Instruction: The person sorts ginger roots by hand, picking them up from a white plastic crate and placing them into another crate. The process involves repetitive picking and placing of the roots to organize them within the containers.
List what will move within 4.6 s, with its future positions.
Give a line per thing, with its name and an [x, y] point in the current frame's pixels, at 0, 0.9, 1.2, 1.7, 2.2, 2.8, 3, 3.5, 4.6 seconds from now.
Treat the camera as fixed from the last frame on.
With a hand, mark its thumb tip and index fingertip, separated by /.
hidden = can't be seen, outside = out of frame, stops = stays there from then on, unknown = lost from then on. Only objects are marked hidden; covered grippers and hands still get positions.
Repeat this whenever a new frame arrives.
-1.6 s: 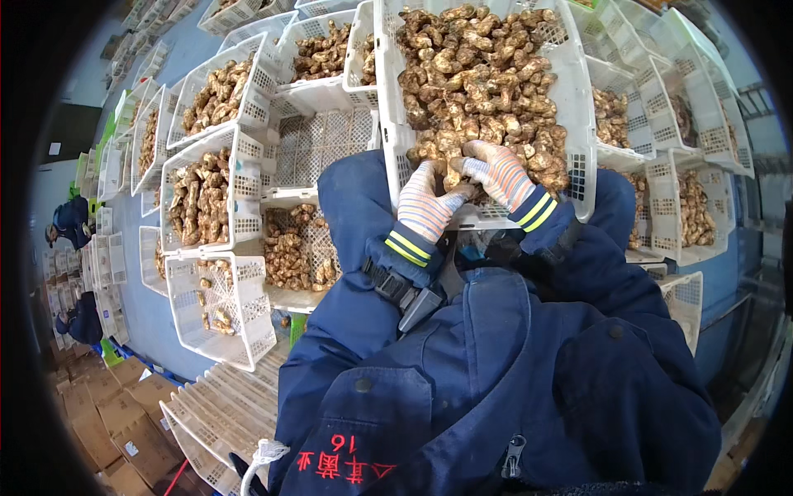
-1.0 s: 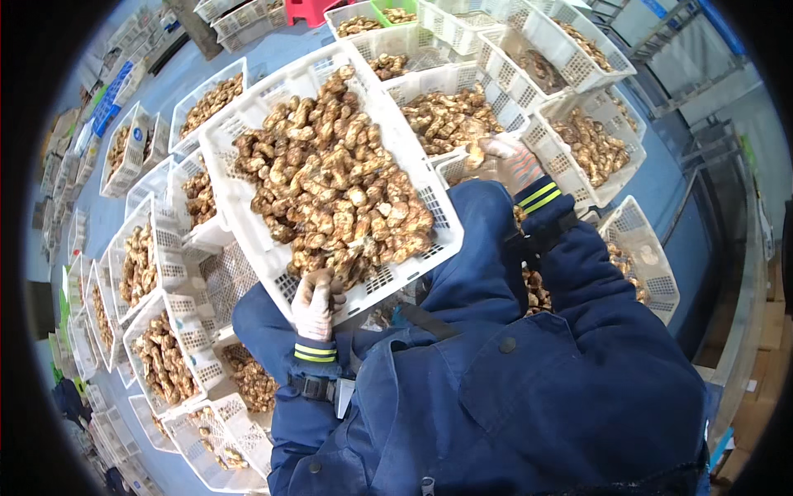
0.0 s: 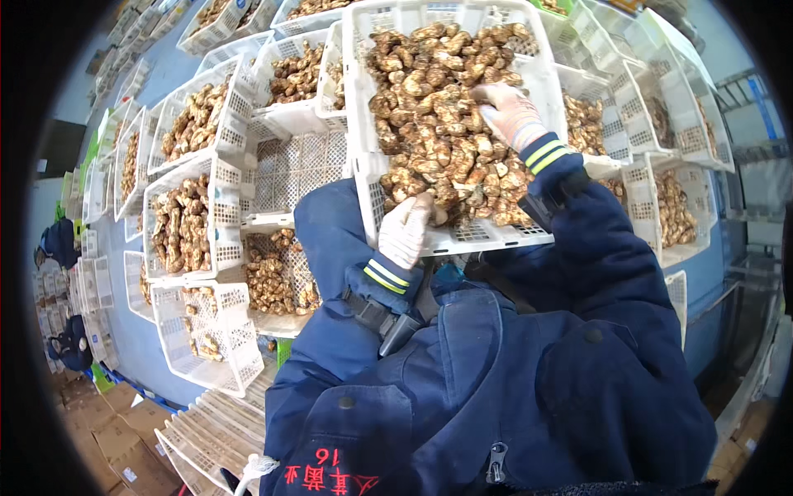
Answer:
thick brown ginger root: hidden [425, 144] [398, 186] [427, 190] [449, 164] [431, 163] [439, 180] [557, 135] [605, 162]
left hand: [428, 200]/[439, 213] [440, 204]/[431, 175] [422, 195]/[407, 168] [428, 194]/[423, 188] [420, 193]/[429, 193] [442, 209]/[431, 197] [443, 214]/[427, 201] [429, 206]/[432, 209] [431, 202]/[436, 208]
right hand: [480, 107]/[475, 93] [483, 144]/[473, 137] [445, 177]/[432, 172] [453, 175]/[450, 159] [460, 168]/[455, 168] [437, 187]/[438, 181] [434, 184]/[443, 188] [562, 148]/[554, 139] [616, 162]/[611, 159]

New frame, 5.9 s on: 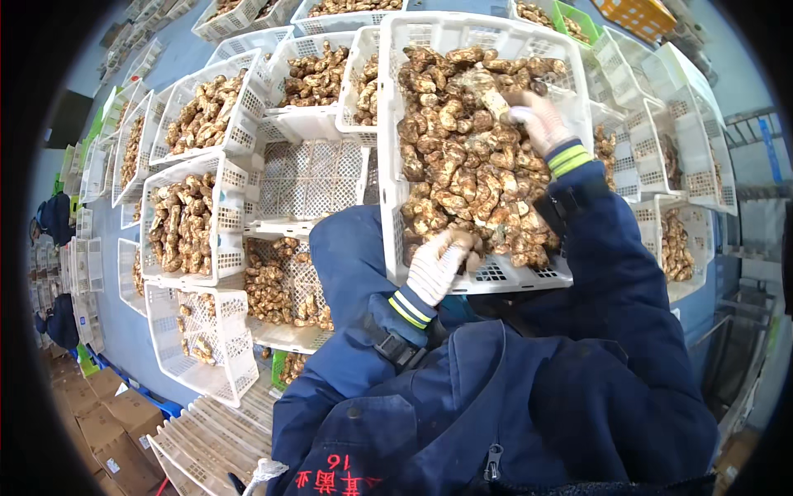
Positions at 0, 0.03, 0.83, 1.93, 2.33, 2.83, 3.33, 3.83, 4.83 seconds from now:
long pale ginger root: [487, 93] [488, 101] [499, 225] [474, 213] [596, 116] hidden hidden hidden hidden
left hand: [466, 242]/[474, 241] [465, 241]/[471, 236] [440, 227]/[448, 217] [473, 256]/[474, 248] [470, 258]/[472, 244] [472, 266]/[478, 268] [478, 268]/[482, 263] [475, 245]/[482, 255] [471, 243]/[477, 230]
right hand: [506, 107]/[498, 95] [511, 118]/[501, 105] [529, 250]/[503, 217] [492, 253]/[474, 219] [600, 136]/[587, 120] [567, 89]/[564, 95] [601, 61]/[589, 55] [479, 102]/[475, 86] [522, 193]/[496, 190]

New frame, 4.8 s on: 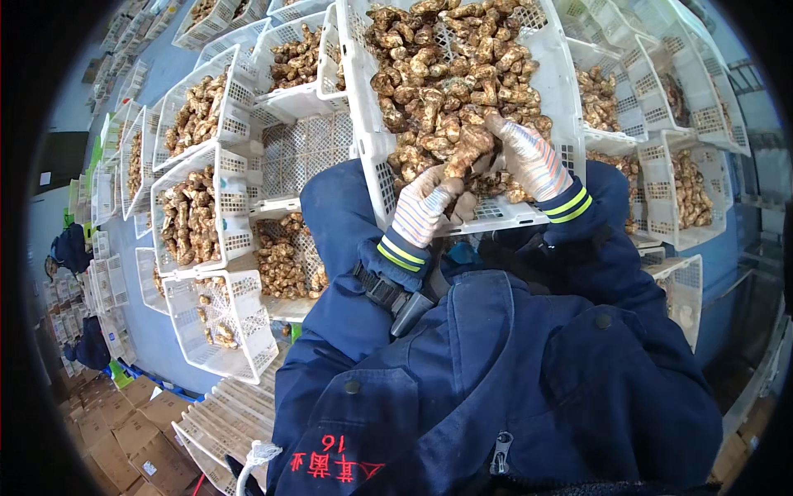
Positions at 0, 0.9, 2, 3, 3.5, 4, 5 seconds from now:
brown round-headed ginger root: [467, 151] [444, 157] [460, 146] hidden hidden hidden hidden
slender tan ginger root: hidden hidden hidden hidden [516, 81] [432, 156] [472, 154]
left hand: [454, 181]/[461, 169] [439, 180]/[463, 196] [450, 182]/[472, 178] [488, 224]/[496, 228] [472, 198]/[487, 197] [425, 168]/[426, 144] [426, 168]/[447, 173]
right hand: [496, 121]/[473, 125] [457, 161]/[460, 170] [479, 151]/[463, 113] [587, 113]/[578, 95] [513, 87]/[513, 73] [461, 179]/[461, 163] [479, 163]/[457, 151]

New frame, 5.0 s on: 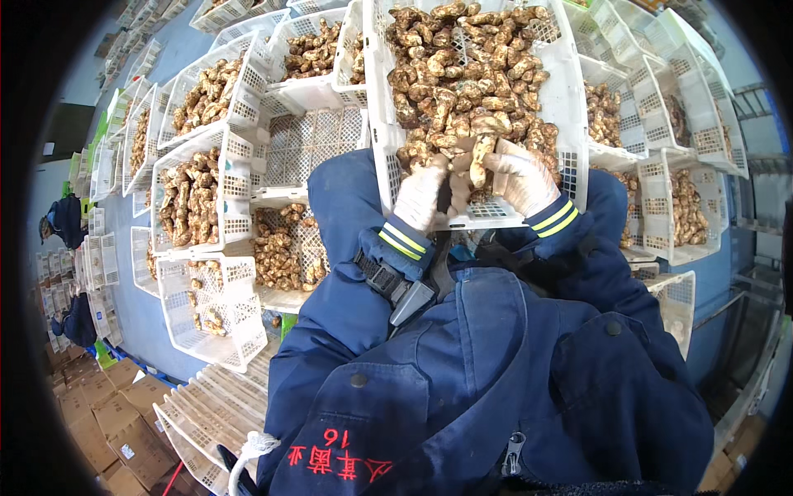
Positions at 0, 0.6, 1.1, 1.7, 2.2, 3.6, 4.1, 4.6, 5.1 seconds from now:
slender tan ginger root: [482, 150] [474, 153] [541, 114] [740, 139] hidden hidden hidden hidden hidden
brown ginger root: hidden hidden hidden hidden [529, 70] [354, 154] hidden hidden hidden
left hand: [436, 161]/[454, 169] [472, 185]/[475, 177] [467, 195]/[470, 197] [453, 191]/[456, 193] [455, 181]/[465, 188] [358, 166]/[363, 159] [396, 183]/[398, 158] [450, 171]/[462, 168] [445, 167]/[451, 157]
right hand: [488, 159]/[468, 146] [485, 151]/[473, 152] [556, 125]/[544, 127] [740, 138]/[728, 128] [531, 88]/[525, 70] [551, 109]/[548, 96] [512, 109]/[511, 98] [503, 109]/[506, 98] [509, 117]/[521, 102]

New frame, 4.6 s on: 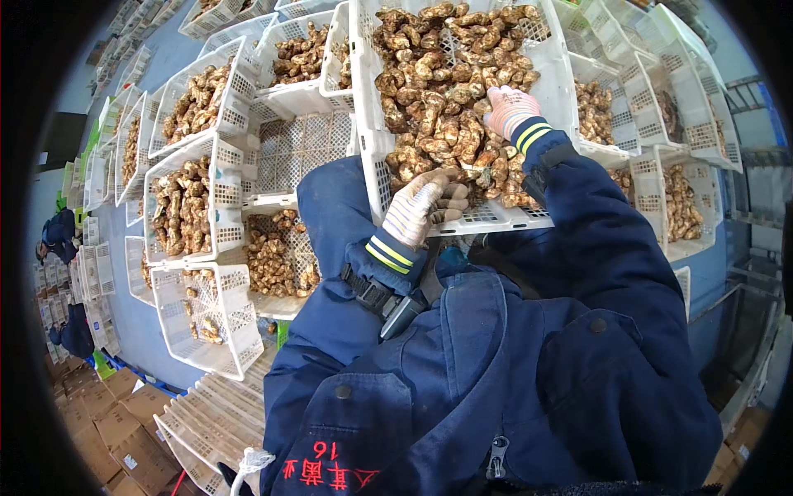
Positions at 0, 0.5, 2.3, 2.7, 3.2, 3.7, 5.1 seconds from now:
short stubby ginger root: hidden [434, 205] hidden hidden [428, 194] [425, 182] [439, 182]
left hand: [440, 178]/[453, 173] [434, 174]/[441, 163] [440, 190]/[454, 184] [439, 188]/[452, 184] [417, 169]/[436, 160] [434, 183]/[435, 163] [417, 199]/[425, 180]
right hand: [493, 111]/[496, 99] [499, 119]/[511, 104] [479, 124]/[478, 114] [453, 132]/[452, 122] [463, 164]/[445, 141] [482, 100]/[474, 67] [478, 134]/[475, 125]

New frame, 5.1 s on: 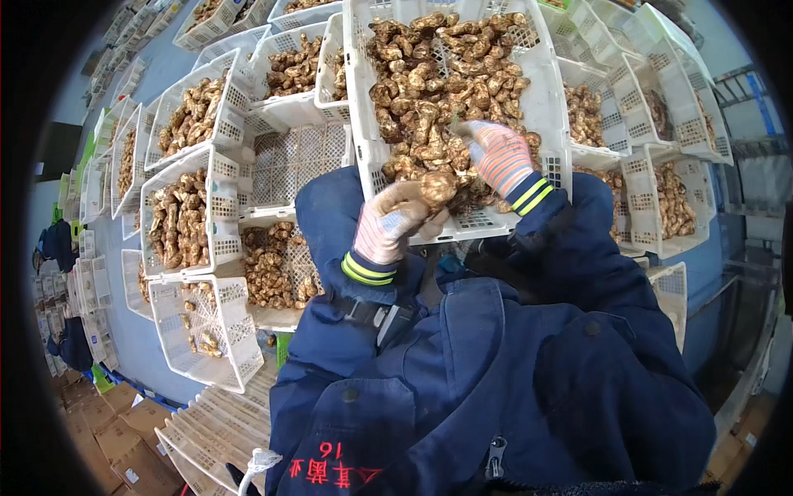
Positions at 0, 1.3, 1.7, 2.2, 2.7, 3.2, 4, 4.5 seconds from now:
short stubby ginger root: [436, 188] [418, 192] [428, 212] [423, 208] [418, 205] [413, 202] [421, 202] [415, 211]
small mottled ginger root: hidden hidden [471, 122] [432, 191] [461, 189] [478, 191] [488, 170] [478, 182]
left hand: [415, 206]/[422, 187] [435, 188]/[439, 180] [426, 176]/[438, 162] [429, 184]/[441, 173] [429, 184]/[442, 176] [408, 170]/[422, 167] [418, 178]/[428, 168] [410, 175]/[427, 187]
right hand: [473, 141]/[469, 132] [481, 99]/[493, 82] [482, 136]/[469, 119] [480, 169]/[457, 141] [472, 199]/[460, 181] [483, 183]/[468, 179] [495, 179]/[479, 156] [488, 181]/[474, 166]

